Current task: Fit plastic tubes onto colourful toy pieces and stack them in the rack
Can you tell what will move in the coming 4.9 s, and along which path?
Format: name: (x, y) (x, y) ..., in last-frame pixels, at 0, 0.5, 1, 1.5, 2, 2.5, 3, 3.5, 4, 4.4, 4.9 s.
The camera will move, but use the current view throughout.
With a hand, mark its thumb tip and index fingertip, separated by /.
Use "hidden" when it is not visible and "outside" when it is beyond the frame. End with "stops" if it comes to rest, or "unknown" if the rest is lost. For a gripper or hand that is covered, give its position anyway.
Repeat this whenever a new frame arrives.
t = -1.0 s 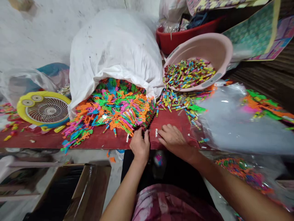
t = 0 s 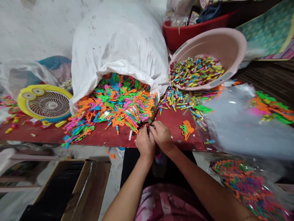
orange and green plastic toy pieces: (187, 130) (187, 130) (187, 130) (187, 130) (187, 130) (187, 130) (185, 127) (195, 124) (204, 132) (206, 136) (199, 141)
small pink plastic tube: hidden hidden hidden hidden (170, 129) (170, 146) (172, 139) (177, 137) (192, 142) (194, 142) (186, 140)
left hand: (150, 131)/(146, 125) (159, 147)/(160, 135) (163, 146)/(160, 135) (164, 146)/(163, 135) (163, 144)/(162, 132) (167, 151)/(171, 145) (177, 143)/(177, 141) (183, 141)/(182, 139) (195, 146)/(196, 147) (197, 147)/(200, 148) (193, 143)/(196, 150)
right hand: (151, 126)/(151, 129) (159, 130)/(158, 130) (158, 128)/(159, 132) (158, 127)/(160, 131) (166, 128)/(169, 135) (177, 149)/(175, 149) (189, 131)/(183, 129) (198, 127)/(199, 129) (206, 137)/(205, 137) (209, 140)/(209, 139) (195, 146)/(196, 132)

